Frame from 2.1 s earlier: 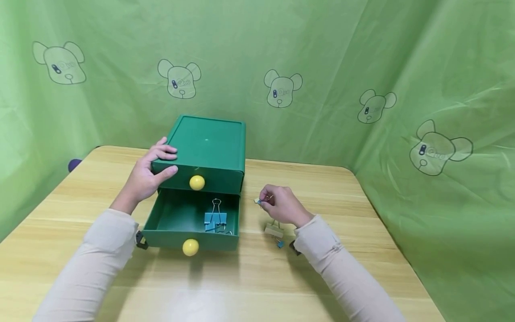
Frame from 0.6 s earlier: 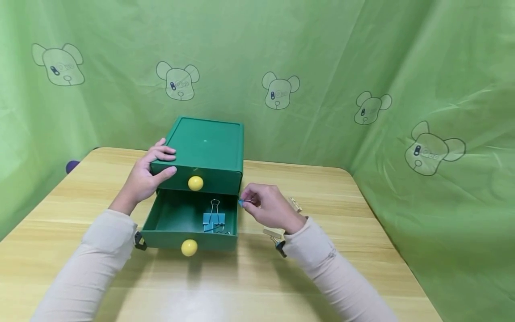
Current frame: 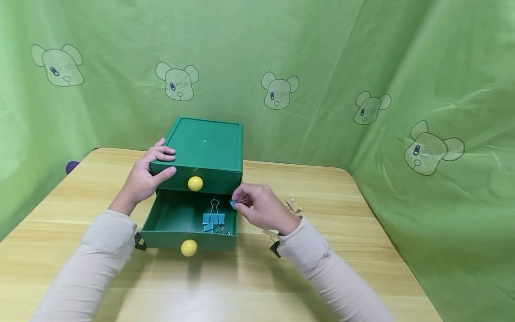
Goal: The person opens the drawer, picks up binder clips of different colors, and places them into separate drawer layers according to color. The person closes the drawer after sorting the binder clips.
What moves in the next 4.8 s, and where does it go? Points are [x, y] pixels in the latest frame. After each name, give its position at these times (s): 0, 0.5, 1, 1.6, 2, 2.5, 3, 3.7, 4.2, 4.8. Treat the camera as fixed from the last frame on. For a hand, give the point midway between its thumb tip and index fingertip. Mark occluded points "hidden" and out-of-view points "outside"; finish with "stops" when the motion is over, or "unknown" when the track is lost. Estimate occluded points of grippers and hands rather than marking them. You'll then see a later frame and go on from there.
small blue binder clip: [233, 204] [230, 217] [227, 231] stops
small blue binder clip: [274, 241] [274, 241] [274, 241] [274, 241] [277, 244] [276, 241] [276, 240] [275, 237] [269, 226] [258, 211]
right hand: [247, 203] [248, 202] [259, 207] [281, 228] [288, 240] [287, 242] [288, 243] [288, 239] [281, 223] [270, 209]

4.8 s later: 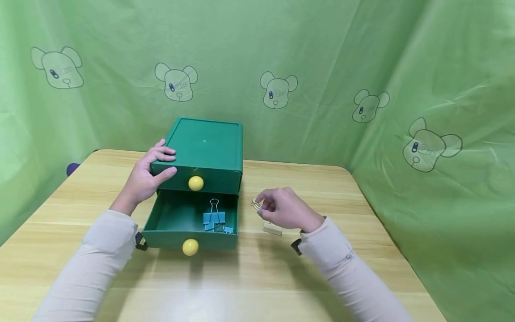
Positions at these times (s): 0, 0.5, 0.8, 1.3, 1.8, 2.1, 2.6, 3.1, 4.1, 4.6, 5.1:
small blue binder clip: [258, 209] [245, 203] [237, 202] [227, 207] [228, 224] [228, 224] hidden hidden hidden hidden hidden
green drawer with yellow knob: [192, 225] [192, 225] [192, 225] [192, 225] [192, 225] [192, 223] [196, 209] [199, 202] stops
green drawer with yellow knob: hidden hidden hidden hidden hidden hidden [200, 221] [200, 221] [200, 221] [198, 221] [196, 240]
left hand: [189, 164] [188, 164] [189, 164] [189, 164] [172, 171] [167, 200] [174, 196] [174, 194] [184, 168] [190, 170] unknown
right hand: [271, 208] [259, 203] [251, 202] [244, 201] [254, 186] [252, 200] [248, 196] [248, 193] [218, 230] [206, 235] [203, 276]

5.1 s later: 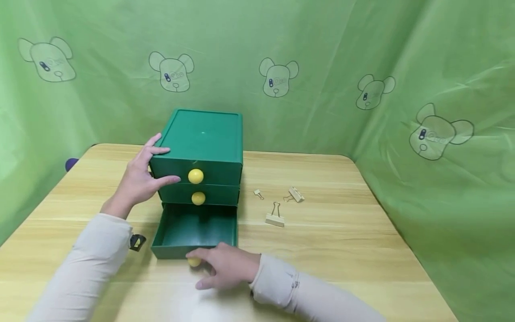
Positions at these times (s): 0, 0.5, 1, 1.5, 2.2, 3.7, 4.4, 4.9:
large yellow binder clip: [275, 219] [275, 219] [275, 219] [275, 219] [273, 219] [272, 211] [256, 215] [244, 219]
right hand: [205, 269] [202, 283] [235, 240] [278, 210] [283, 219] [280, 208] [264, 214] [252, 218]

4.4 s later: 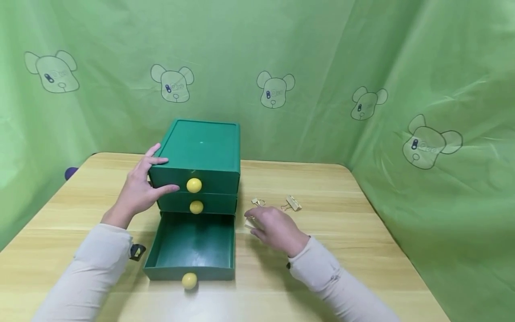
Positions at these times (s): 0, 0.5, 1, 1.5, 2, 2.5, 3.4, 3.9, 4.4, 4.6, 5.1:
large yellow binder clip: [253, 224] [241, 228] [229, 231] [223, 234] [216, 243] [212, 243] [214, 251] stops
right hand: [261, 223] [249, 226] [237, 231] [232, 235] [224, 244] [221, 245] [225, 236] [253, 220] [281, 204] [290, 201] [301, 200]

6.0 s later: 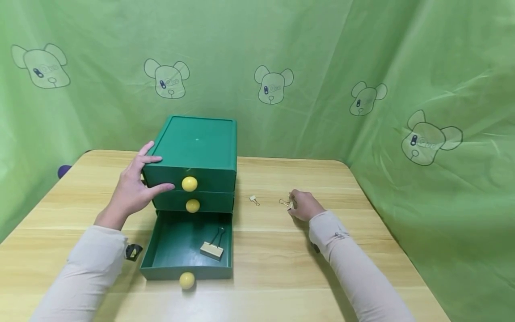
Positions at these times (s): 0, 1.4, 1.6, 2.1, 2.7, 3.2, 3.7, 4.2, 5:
medium yellow binder clip: [291, 201] [290, 203] [287, 203] [281, 206] [275, 209] [268, 213] [256, 219] [240, 223] [228, 227]
right hand: [301, 204] [297, 204] [295, 204] [289, 205] [283, 210] [275, 214] [264, 219] [248, 225] [236, 227]

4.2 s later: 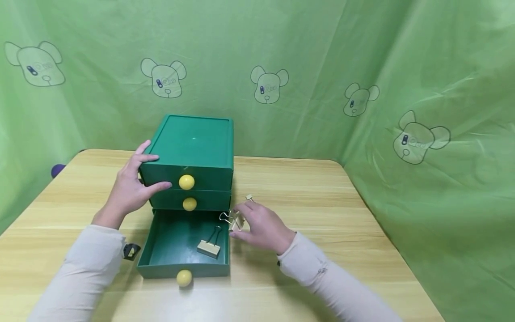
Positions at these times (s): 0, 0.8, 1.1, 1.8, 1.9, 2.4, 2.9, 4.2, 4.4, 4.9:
medium yellow binder clip: [237, 221] [225, 225] [222, 225] [218, 226] [222, 233] stops
right hand: [245, 222] [233, 225] [231, 224] [227, 223] [228, 222] [238, 216] [248, 209] [260, 198] [260, 199] [261, 204]

